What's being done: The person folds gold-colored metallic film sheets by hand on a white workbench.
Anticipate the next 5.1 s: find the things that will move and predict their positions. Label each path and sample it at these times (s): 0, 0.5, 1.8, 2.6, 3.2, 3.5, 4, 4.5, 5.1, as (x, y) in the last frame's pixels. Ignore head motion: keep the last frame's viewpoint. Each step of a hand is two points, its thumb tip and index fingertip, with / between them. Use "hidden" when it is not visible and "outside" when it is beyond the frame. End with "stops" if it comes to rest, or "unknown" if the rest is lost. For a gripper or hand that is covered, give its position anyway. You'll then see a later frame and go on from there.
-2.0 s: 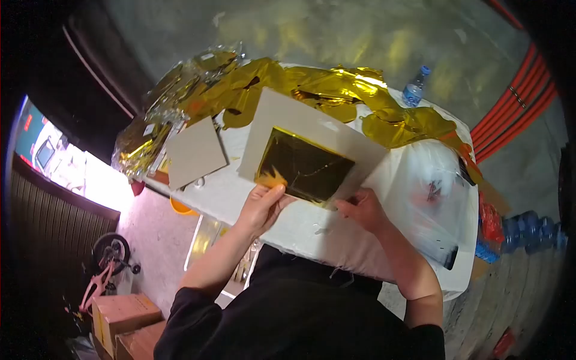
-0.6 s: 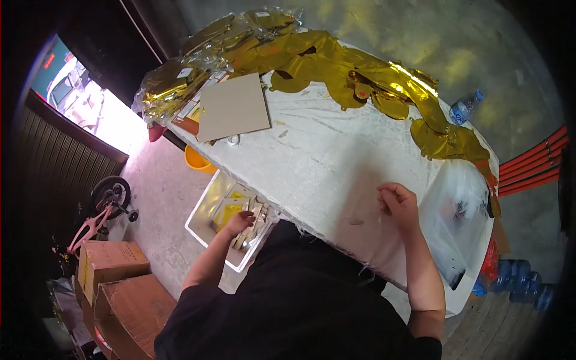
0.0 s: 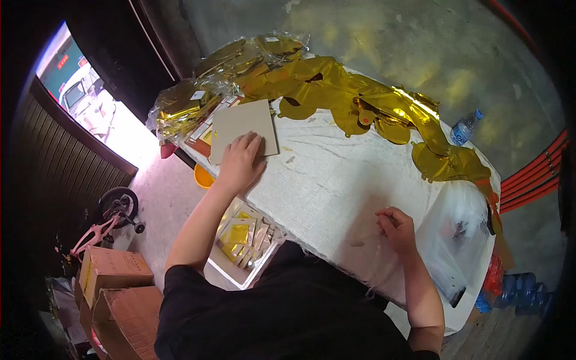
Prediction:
gray cardboard sheet: (244, 130) (250, 114) (191, 96) stops
gold foil letter A balloon: hidden hidden hidden (349, 129) (357, 130) (344, 166) (383, 169) (367, 176) (363, 174)
gold foil letter A balloon: (322, 92) (322, 92) (325, 97) (315, 116) (312, 120) (303, 156) (270, 110) (234, 46) (309, 88)
left hand: (261, 156)/(259, 140) (243, 120)/(246, 111) (341, 130)/(342, 120) (352, 170)/(350, 162) (344, 163)/(342, 162) (302, 93)/(297, 98) (204, 35)/(206, 38) outside (351, 117)/(354, 100)
right hand: (380, 217)/(377, 216) (380, 216)/(376, 214) (346, 193)/(351, 170) (368, 160)/(362, 170) (364, 159)/(361, 170) (378, 181)/(377, 192) (408, 228)/(405, 232) (411, 252)/(409, 251) (398, 245)/(401, 229)

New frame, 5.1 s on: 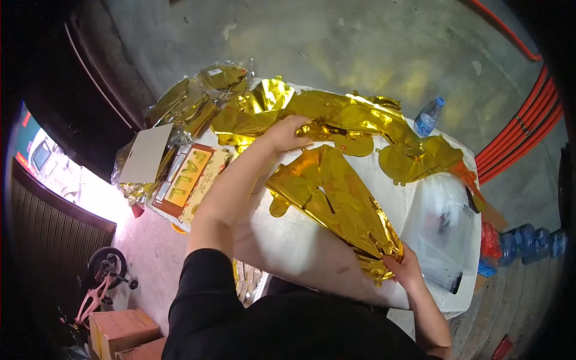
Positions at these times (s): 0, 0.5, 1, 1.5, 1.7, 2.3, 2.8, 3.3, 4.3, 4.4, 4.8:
gold foil letter A balloon: (333, 198) (336, 198) (337, 202) (340, 203) (339, 204) (335, 215) (344, 216) (341, 216) (335, 211) stops
gold foil letter F balloon: hidden hidden hidden hidden hidden hidden hidden (365, 127) (338, 139) (345, 140) (353, 138)
left hand: (309, 141)/(309, 122) (287, 187)/(278, 173) (298, 182)/(293, 182) (288, 223)/(289, 205) (290, 259)/(290, 248) (328, 221)/(336, 200) (328, 218)/(338, 195) (324, 207)/(331, 181) stops
right hand: (384, 259)/(383, 242) (386, 238)/(390, 220) (348, 226)/(352, 199) (355, 219)/(364, 194) (355, 219)/(363, 195) (336, 266)/(332, 240) (394, 319)/(396, 309) (401, 277)/(404, 275) (357, 132)/(355, 128) (363, 138)/(361, 134) (356, 146)/(357, 148)

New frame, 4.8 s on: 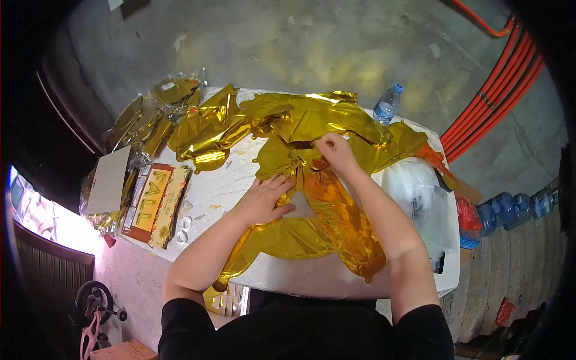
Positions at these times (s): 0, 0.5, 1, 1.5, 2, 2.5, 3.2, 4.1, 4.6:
gold foil letter F balloon: (311, 137) (308, 133) (310, 129) (311, 127) (371, 123) (417, 157) (425, 178) (355, 183) (325, 211)
gold foil letter F balloon: (284, 155) (277, 155) (277, 155) (277, 155) (277, 155) (297, 136) (309, 93) (302, 117) (304, 118)
left hand: (292, 208)/(291, 181) (292, 209)/(292, 181) (291, 208)/(291, 176) (291, 208)/(290, 174) (277, 180)/(271, 154) (270, 162)/(271, 156) (283, 41)/(282, 39) (280, 149)/(288, 130) (271, 196)/(279, 182)
right hand: (315, 145)/(317, 146) (293, 161)/(293, 149) (296, 147)/(303, 131) (297, 140)/(308, 122) (392, 104)/(393, 94) (409, 142)/(410, 129) (428, 165)/(431, 154) (333, 194)/(335, 191) (308, 245)/(303, 245)

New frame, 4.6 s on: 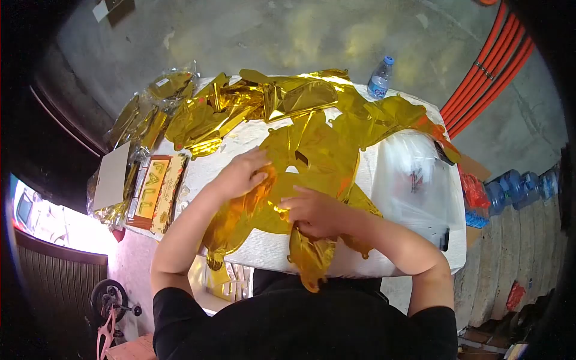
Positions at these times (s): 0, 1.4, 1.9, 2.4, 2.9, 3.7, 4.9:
gold foil letter F balloon: (315, 184) (298, 189) (293, 196) stops
left hand: (263, 175)/(270, 160) (257, 183)/(263, 160) (258, 208)/(258, 184) (257, 209)/(258, 183) (257, 208)/(257, 183) (276, 164)/(278, 155) (277, 159)/(279, 149)
right hand: (301, 221)/(295, 221) (323, 214)/(323, 207) (279, 198)/(281, 169) unknown

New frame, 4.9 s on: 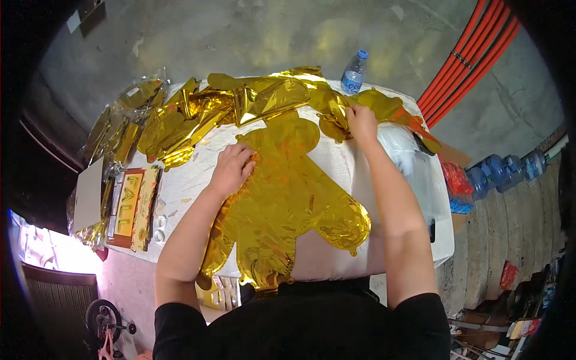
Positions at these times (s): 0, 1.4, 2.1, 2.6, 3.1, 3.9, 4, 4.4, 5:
gold foil letter L balloon: (369, 110) (359, 112) (357, 111) (359, 110) (369, 105) (412, 1) (369, 18) (277, 151) (273, 181)
right hand: (343, 111)/(347, 115) (326, 125)/(329, 120) (323, 134)/(323, 131) (336, 129)/(339, 127) (426, 71)/(424, 72) outside (401, 22)/(392, 13) (318, 205)/(308, 199) (315, 246)/(294, 240)

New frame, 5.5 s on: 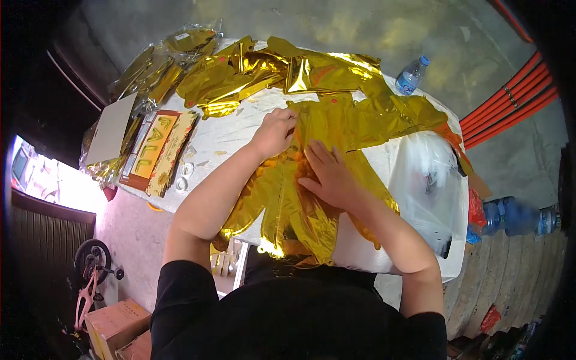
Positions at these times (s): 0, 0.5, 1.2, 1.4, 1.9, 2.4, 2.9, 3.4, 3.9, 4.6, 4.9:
left hand: (288, 135)/(294, 127) (291, 134)/(298, 124) (279, 141)/(282, 130) (278, 139)/(282, 130) (271, 165)/(273, 155) (274, 170)/(277, 156) (274, 174)/(276, 157) (274, 173)/(277, 156) (274, 173)/(278, 156) (316, 131)/(316, 126) (320, 129)/(322, 123)
right hand: (301, 181)/(309, 147) (286, 180)/(300, 145) (287, 178)/(297, 140) stops

